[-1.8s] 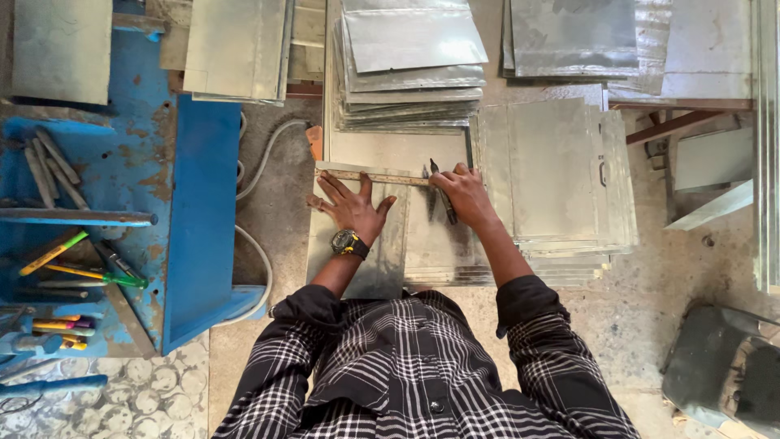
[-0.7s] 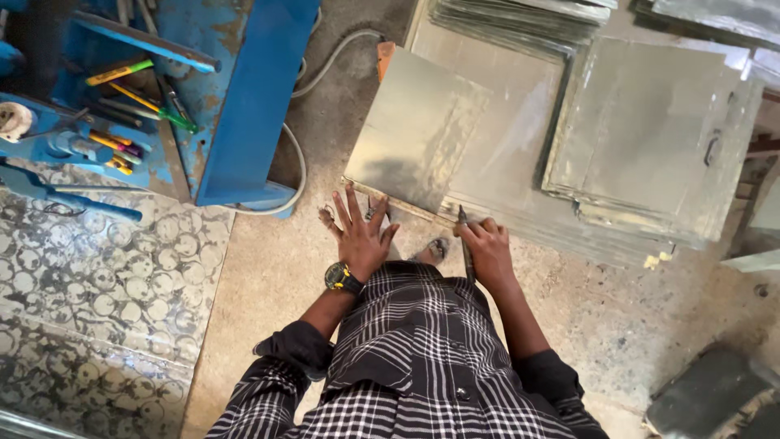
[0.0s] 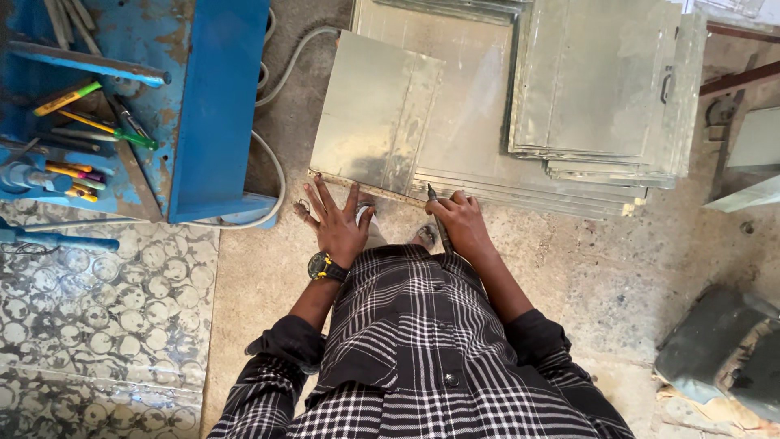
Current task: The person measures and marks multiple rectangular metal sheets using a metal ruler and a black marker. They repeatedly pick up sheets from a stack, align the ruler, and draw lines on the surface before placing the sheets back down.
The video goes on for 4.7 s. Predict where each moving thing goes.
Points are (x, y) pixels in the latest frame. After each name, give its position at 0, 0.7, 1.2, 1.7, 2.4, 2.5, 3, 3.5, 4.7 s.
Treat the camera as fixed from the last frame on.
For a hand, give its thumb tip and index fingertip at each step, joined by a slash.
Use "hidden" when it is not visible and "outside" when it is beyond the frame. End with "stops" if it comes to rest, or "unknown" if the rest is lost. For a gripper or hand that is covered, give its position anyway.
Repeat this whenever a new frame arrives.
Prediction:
steel tape measure: (380, 193) (421, 164) (579, 191) (630, 199) (607, 180) (613, 181) (631, 153) (594, 136) (389, 78)
black marker: (440, 221) (480, 221) (581, 272) (594, 278) (586, 250) (588, 252) (605, 239) (587, 231) (453, 104)
rectangular metal sheet: (377, 116) (366, 119) (353, 87) outside outside stops
rectangular metal sheet with a seam: outside outside outside outside outside outside outside outside (358, 137)
left hand: (373, 209)/(357, 184) (326, 179)/(337, 188) (321, 128)/(284, 109) outside outside outside outside (379, 27)/(389, 2) (310, 83)/(305, 81)
right hand: (441, 217)/(430, 210) (479, 217)/(470, 200) (580, 255)/(585, 248) (592, 259)/(607, 259) (581, 237)/(587, 237) (582, 237)/(590, 236) (599, 220)/(612, 220) (574, 210)/(588, 211) (455, 101)/(443, 93)

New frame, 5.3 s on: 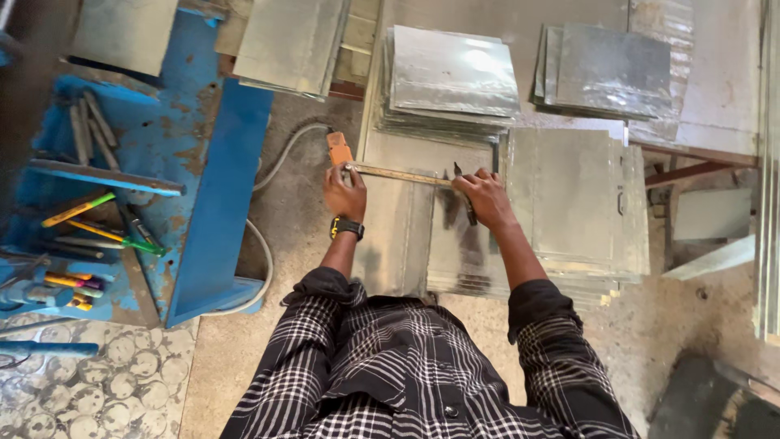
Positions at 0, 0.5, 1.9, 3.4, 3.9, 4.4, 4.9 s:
steel tape measure: (408, 177) (406, 175) (406, 170) (378, 256) (377, 282) (393, 282) (396, 279)
black marker: (466, 195) (461, 193) (462, 191) (437, 276) (423, 298) (446, 300) (456, 299)
rectangular metal sheet with a seam: (390, 232) (390, 212) stops
left hand: (353, 168)/(345, 164) (360, 168)/(344, 163) (371, 165)/(344, 157) (309, 250)/(308, 242) (320, 268)/(314, 264) (340, 272)/(337, 272) (338, 270)/(335, 274)
right hand: (467, 191)/(454, 184) (460, 186)/(451, 181) (460, 185)/(452, 179) (433, 268)/(422, 260) (423, 300)/(415, 295) (448, 300)/(434, 290) (454, 297)/(447, 291)

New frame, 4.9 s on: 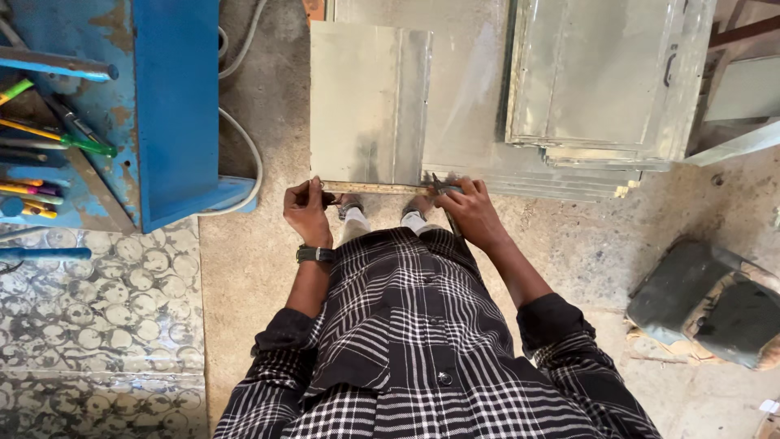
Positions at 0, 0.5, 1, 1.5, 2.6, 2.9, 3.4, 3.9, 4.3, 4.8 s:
steel tape measure: (380, 188) (378, 187) (377, 183) (348, 131) (364, 149) (363, 150) (363, 151) (362, 153) (361, 142) (441, 86)
black marker: (446, 207) (442, 204) (439, 198) (416, 158) (432, 175) (430, 175) (425, 166) (429, 163) (424, 165) (454, 98)
rectangular metal sheet with a seam: (370, 106) (370, 106) (362, 102) (350, 63) (350, 68) (350, 68) (350, 68) (350, 68) (350, 68) (369, 79)
left hand: (315, 181)/(312, 185) (311, 180)/(307, 185) (309, 174)/(307, 172) (279, 117)/(274, 119) (382, 150)/(325, 136) (387, 150)/(325, 128) (401, 155)/(328, 135) (404, 156)/(328, 137) (390, 141)/(321, 118) (353, 61)/(295, 44)
right hand: (445, 206)/(437, 200) (445, 203)/(431, 198) (442, 199)/(431, 193) (421, 152)/(404, 143) (433, 169)/(420, 164) (431, 169)/(418, 162) (425, 163)/(414, 156) (412, 175)/(414, 155) (424, 163)/(411, 155) (448, 100)/(444, 85)

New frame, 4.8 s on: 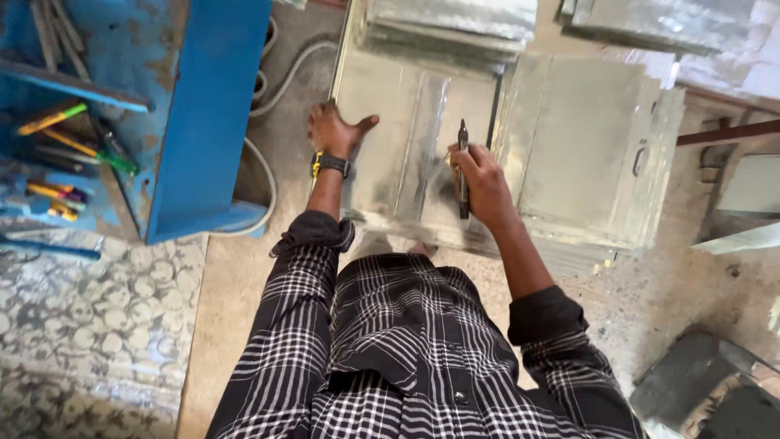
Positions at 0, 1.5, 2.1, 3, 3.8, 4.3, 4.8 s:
steel tape measure: (452, 159) (384, 71) (385, 71) (380, 80) (379, 203) (393, 192) (379, 196)
black marker: (463, 171) (454, 95) (452, 91) (451, 106) (446, 236) (453, 240) (433, 231)
rectangular metal sheet with a seam: (388, 140) (356, 98) (360, 99) (358, 103) (354, 127) (355, 130) (358, 110)
left hand: (376, 120)/(326, 98) (325, 53)/(314, 59) (323, 60)/(312, 74) (316, 65)/(306, 71) (286, 195)/(287, 195) (296, 183)/(297, 184) (277, 168)/(306, 170)
right hand: (458, 171)/(455, 159) (456, 91)/(444, 84) (454, 90)/(442, 83) (449, 103)/(441, 97) (446, 230)/(436, 219) (458, 241)/(445, 226) (436, 232)/(426, 220)

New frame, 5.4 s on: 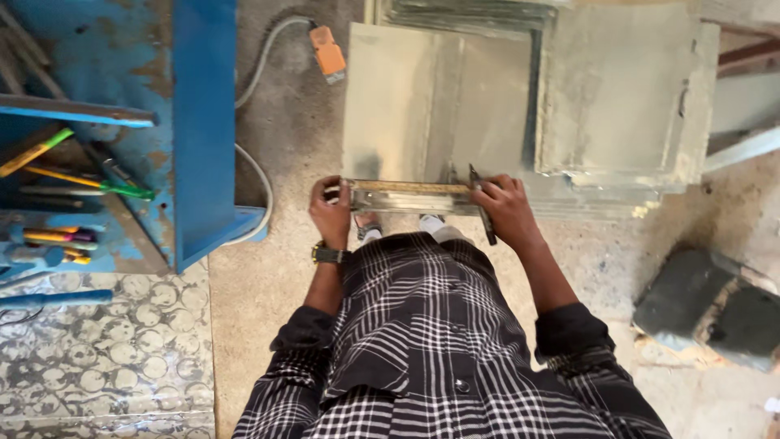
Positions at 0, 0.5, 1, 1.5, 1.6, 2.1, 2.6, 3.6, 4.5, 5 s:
steel tape measure: (414, 188) (419, 190) (411, 192) (405, 197) (404, 196) (403, 194) (404, 195) (399, 195) stops
black marker: (483, 205) (483, 206) (476, 208) (465, 210) (464, 208) (460, 209) (459, 204) (457, 197) (477, 185) (470, 185)
left hand: (343, 182)/(336, 180) (353, 184)/(348, 183) (405, 210)/(369, 180) (421, 203)/(356, 187) (425, 202)/(361, 177) (434, 201)/(373, 167) (436, 198)/(373, 165) (438, 195)/(370, 168) (434, 197)/(368, 170) (431, 200)/(364, 171)
right hand: (486, 203)/(474, 194) (487, 205)/(473, 197) (480, 208)/(464, 200) (467, 212)/(455, 205) (467, 213)/(455, 204) (464, 212)/(454, 205) (464, 210)/(454, 204) (454, 201)/(450, 196) (462, 183)/(451, 173) (449, 196)/(450, 185)

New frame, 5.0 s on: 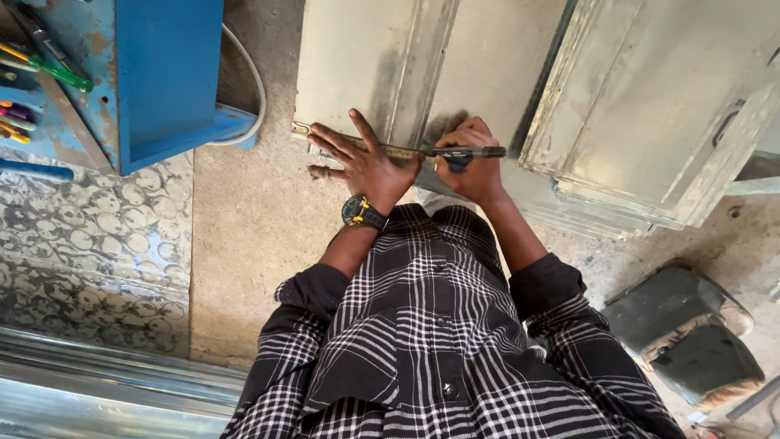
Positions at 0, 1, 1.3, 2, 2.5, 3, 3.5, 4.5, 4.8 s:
right hand: (439, 158)/(443, 147) (436, 160)/(437, 145) (434, 159)/(436, 145) (436, 155)/(440, 141) (436, 154)/(440, 138) (437, 154)/(439, 139) (443, 173)/(444, 156) (455, 160)/(447, 149) (452, 149)/(449, 145)

